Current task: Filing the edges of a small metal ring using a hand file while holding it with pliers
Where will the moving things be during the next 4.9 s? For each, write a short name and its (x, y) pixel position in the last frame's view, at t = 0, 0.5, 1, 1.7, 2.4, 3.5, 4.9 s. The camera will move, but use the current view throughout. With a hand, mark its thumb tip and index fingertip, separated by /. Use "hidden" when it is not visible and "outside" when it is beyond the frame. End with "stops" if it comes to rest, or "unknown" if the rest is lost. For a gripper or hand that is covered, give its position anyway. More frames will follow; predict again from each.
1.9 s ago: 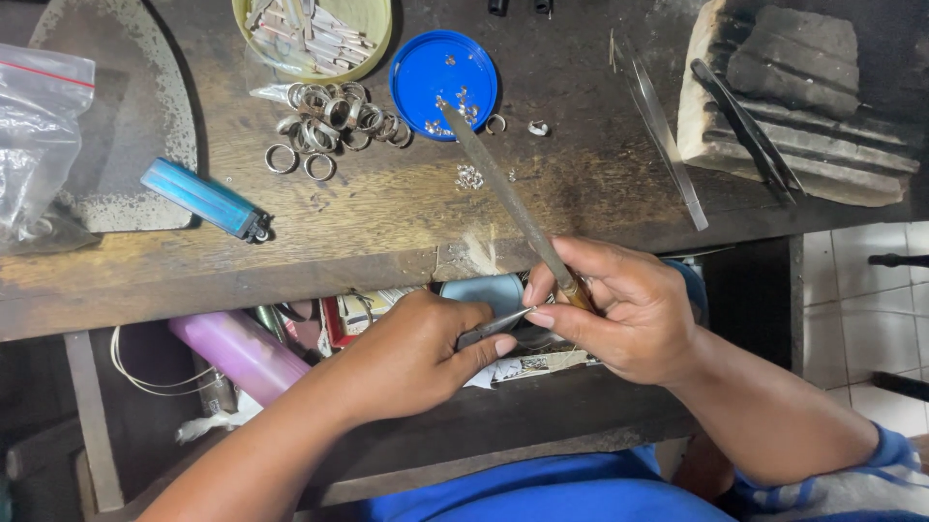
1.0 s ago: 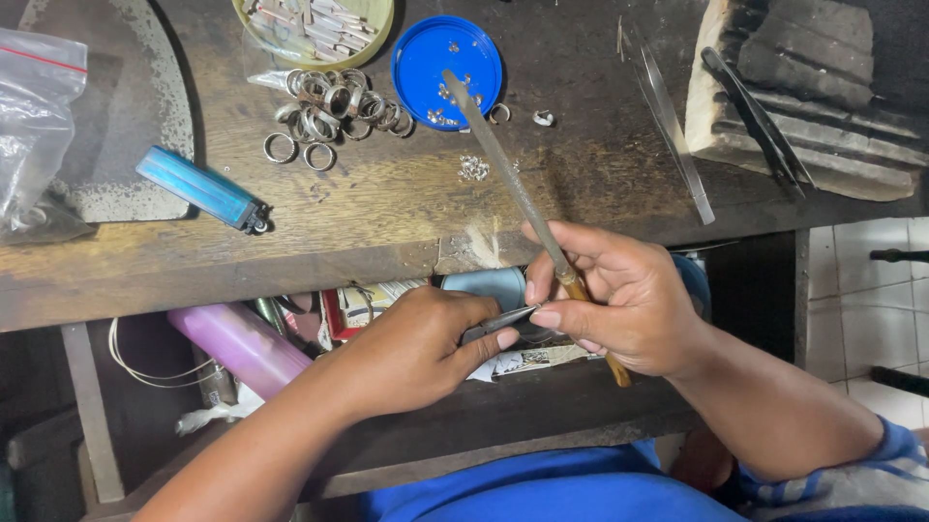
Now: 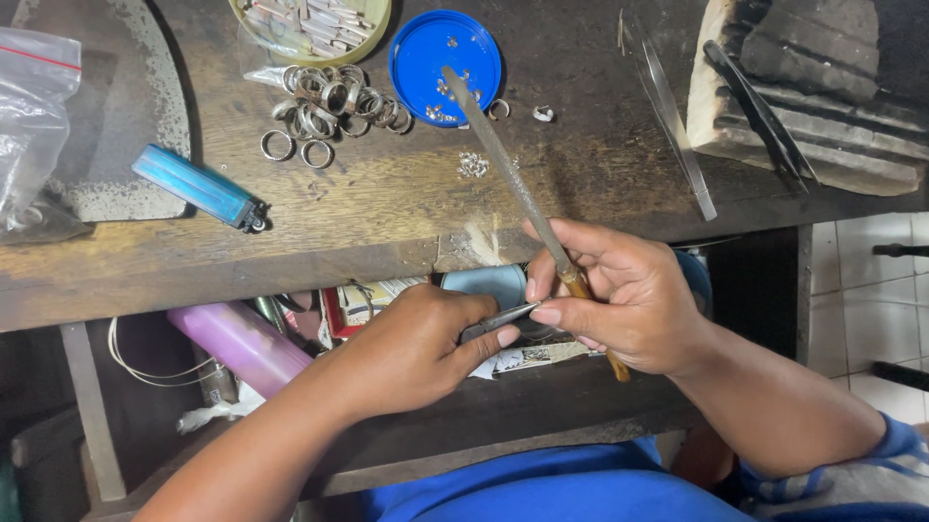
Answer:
metal hand file with wooden handle: (534, 220) (534, 220) (536, 225) (612, 188) (550, 312) (564, 327) (560, 315)
small needle-nose pliers: (485, 326) (485, 325) (485, 325) (458, 307) (467, 298) stops
left hand: (513, 338)/(486, 342) (514, 337)/(482, 347) (512, 332)/(478, 346) (484, 307)/(439, 340) (489, 297)/(463, 329) (489, 297)/(461, 334) (489, 300)/(450, 334)
right hand: (544, 313)/(542, 219) (545, 314)/(546, 220) (549, 311)/(556, 223) (653, 244)/(626, 179) (570, 328)/(545, 288) (586, 347)/(563, 306) (586, 334)/(562, 296)

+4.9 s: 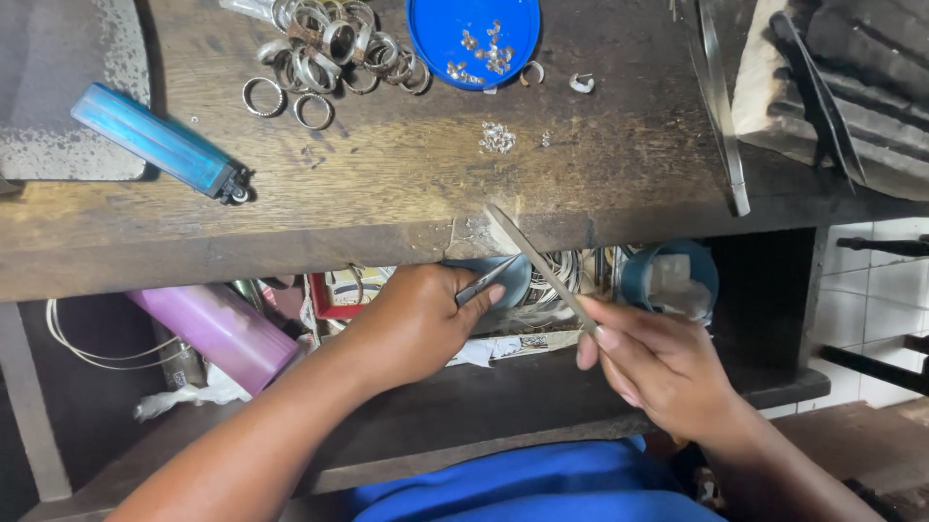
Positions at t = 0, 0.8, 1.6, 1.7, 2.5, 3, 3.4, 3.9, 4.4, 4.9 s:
metal hand file with wooden handle: (579, 316) (564, 293) (527, 255) (522, 270) (522, 268) (528, 255) (590, 306) (568, 331) (560, 316) (575, 326)
small needle-nose pliers: (475, 289) (473, 288) (477, 332) (477, 337) (479, 344) (479, 335) (465, 290) (476, 288) stops
left hand: (498, 293)/(454, 329) (497, 292)/(454, 329) (501, 345)/(460, 358) (501, 352)/(459, 361) (505, 364)/(465, 366) (504, 350)/(475, 357) (489, 294)/(453, 325) (497, 291)/(463, 320) stops
right hand: (606, 338)/(584, 296) (583, 309)/(556, 269) (551, 323)/(548, 249) (549, 334)/(544, 264) (542, 334)/(552, 274) (540, 324)/(556, 257) (611, 337)/(603, 280) (584, 347)/(563, 297) (575, 338)/(562, 289) (591, 344)/(571, 300)

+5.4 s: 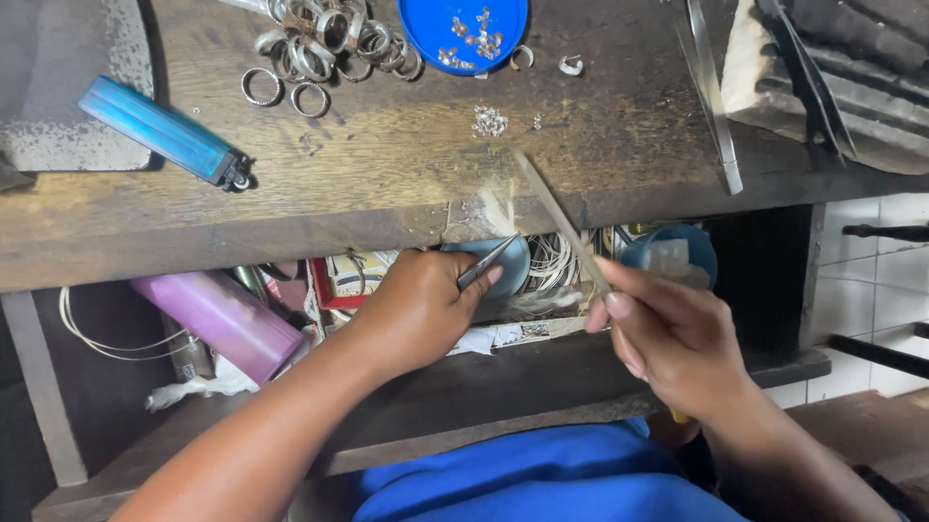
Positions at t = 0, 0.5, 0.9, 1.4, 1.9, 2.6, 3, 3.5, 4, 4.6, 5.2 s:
metal hand file with wooden handle: (598, 281) (564, 291) (558, 270) (573, 284) (568, 281) (532, 233) (530, 235) (528, 231) (530, 229) (605, 314) (592, 331)
small needle-nose pliers: (475, 271) (475, 274) (474, 270) (476, 272) (472, 274) (483, 312) (488, 318) (489, 316) (487, 315) (473, 275) (475, 276)
left hand: (495, 274)/(468, 306) (495, 266)/(471, 304) (493, 274)/(470, 300) (496, 275)/(465, 308) (494, 276)/(461, 310) (490, 319)/(475, 323) (522, 324)/(471, 339) (521, 325)/(475, 338) (517, 321)/(476, 334) (499, 277)/(465, 312) (499, 279)/(471, 314)
right hand: (617, 311)/(610, 263) (582, 311)/(564, 274) (579, 287)/(554, 246) (586, 298)/(561, 258) (587, 295)/(560, 257) (552, 304)/(560, 228) (553, 299)/(556, 233) (552, 296)/(557, 229) (551, 292)/(556, 227) (622, 329)/(601, 282) (609, 347)/(587, 305)

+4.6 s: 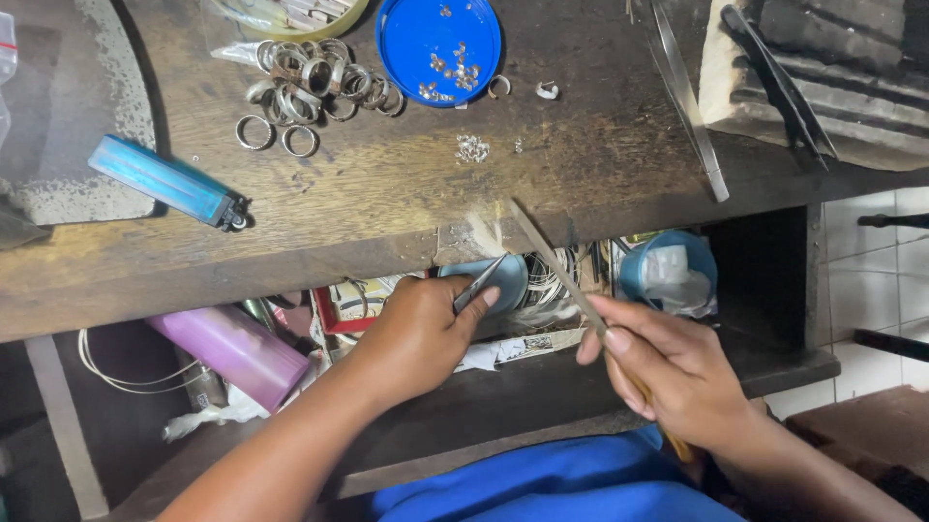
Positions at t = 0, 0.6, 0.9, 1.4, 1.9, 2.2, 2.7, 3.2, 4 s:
metal hand file with wooden handle: (598, 326) (587, 343) (555, 263) (498, 264) (503, 254) (506, 251) (598, 345) (591, 344) (507, 261)
small needle-nose pliers: (469, 293) (470, 294) (466, 295) (477, 331) (478, 331) (478, 328) (471, 290) (470, 292) (479, 330)
left hand: (494, 294)/(463, 330) (494, 296)/(468, 331) (490, 299)/(461, 332) (507, 343)/(474, 357) (506, 347)/(486, 350) (505, 340)/(504, 330) (492, 291)/(473, 320) (490, 292)/(467, 321) (509, 341)/(468, 355)
right hand: (616, 340)/(592, 295) (605, 359)/(580, 318) (578, 286)/(553, 244) (538, 319)/(522, 257) (531, 317)/(528, 251) (529, 310)/(523, 246) (616, 357)/(587, 316) (611, 358)/(583, 317) (534, 315)/(530, 256)

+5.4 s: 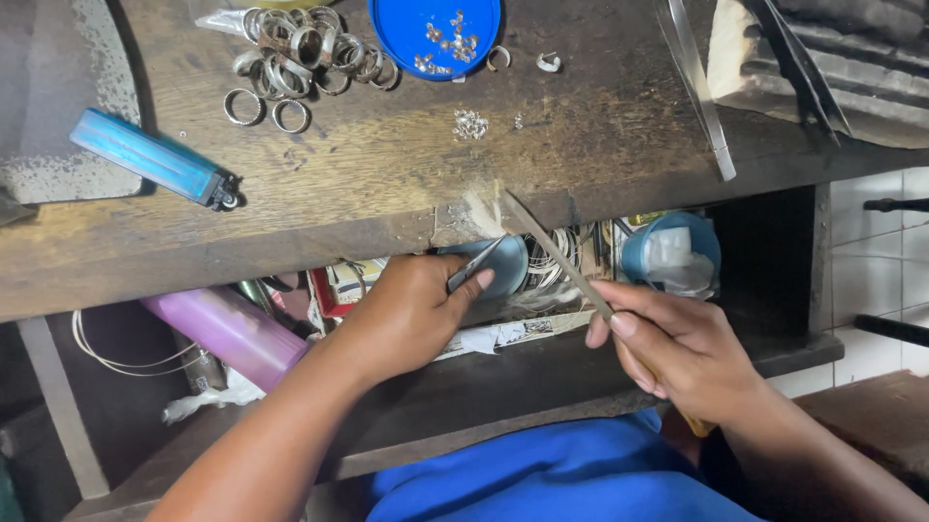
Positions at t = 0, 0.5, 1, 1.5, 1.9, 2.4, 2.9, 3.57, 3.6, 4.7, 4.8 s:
metal hand file with wooden handle: (602, 309) (593, 293) (531, 211) (500, 237) (499, 232) (497, 229) (531, 210) (570, 291) (564, 285) (574, 293) (589, 304)
small needle-nose pliers: (464, 273) (463, 270) (466, 287) (474, 310) (472, 312) (473, 308) (462, 287) (463, 274) stops
left hand: (487, 277)/(459, 308) (487, 276)/(472, 300) (491, 296)/(477, 308) (502, 325)/(473, 336) (501, 328)/(489, 325) (501, 323)/(480, 328) (490, 294)/(475, 316) (483, 274)/(457, 313) (483, 273)/(456, 313) (483, 275)/(452, 316) (490, 277)/(455, 316)
right hand: (624, 322)/(595, 281) (619, 311)/(590, 273) (561, 268)/(554, 202) (533, 295)/(523, 231) (530, 296)/(524, 231) (529, 293)/(523, 227) (545, 275)/(545, 209) (590, 303)/(560, 272) (583, 296)/(554, 265) (591, 309)/(563, 276) (611, 325)/(585, 283)

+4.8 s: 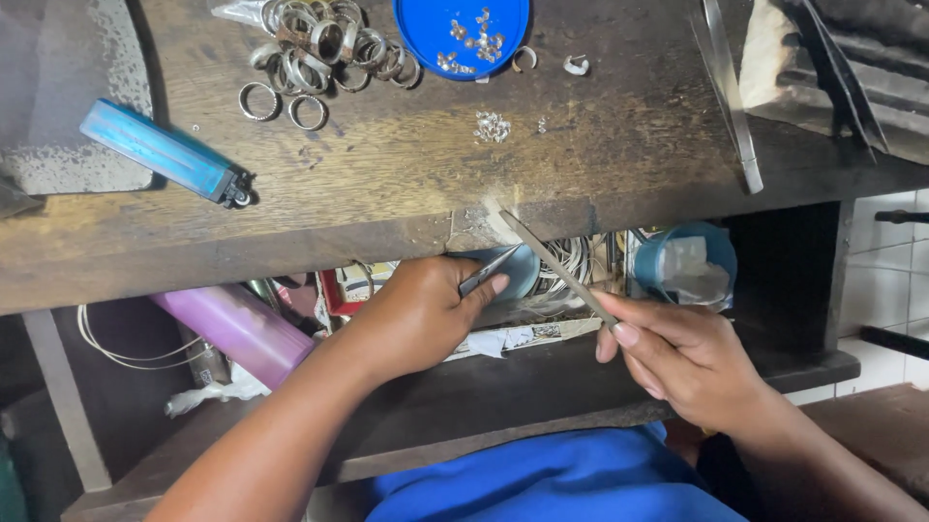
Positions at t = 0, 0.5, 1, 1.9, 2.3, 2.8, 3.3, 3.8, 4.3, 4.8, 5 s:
metal hand file with wooden handle: (604, 315) (616, 309) (604, 311) (518, 249) (517, 255) (580, 218) (617, 208) (655, 138) stops
small needle-nose pliers: (476, 278) (477, 277) (476, 278) (483, 317) (488, 324) (489, 326) (457, 295) (388, 258) (388, 270) stops
left hand: (502, 282)/(465, 321) (501, 282)/(468, 321) (502, 283)/(466, 321) (481, 332)/(463, 325) (519, 335)/(472, 346) (523, 335)/(481, 347) (510, 294)/(447, 334) (461, 237)/(436, 284) (463, 249)/(443, 289) stops
right hand: (625, 337)/(601, 293) (635, 325)/(611, 281) (627, 329)/(600, 286) (554, 319)/(545, 245) (552, 318)/(550, 251) (586, 290)/(578, 196) (602, 260)/(592, 162) (626, 181)/(617, 84) (629, 146)/(624, 73) (625, 148)/(629, 71) (621, 153)/(629, 73)

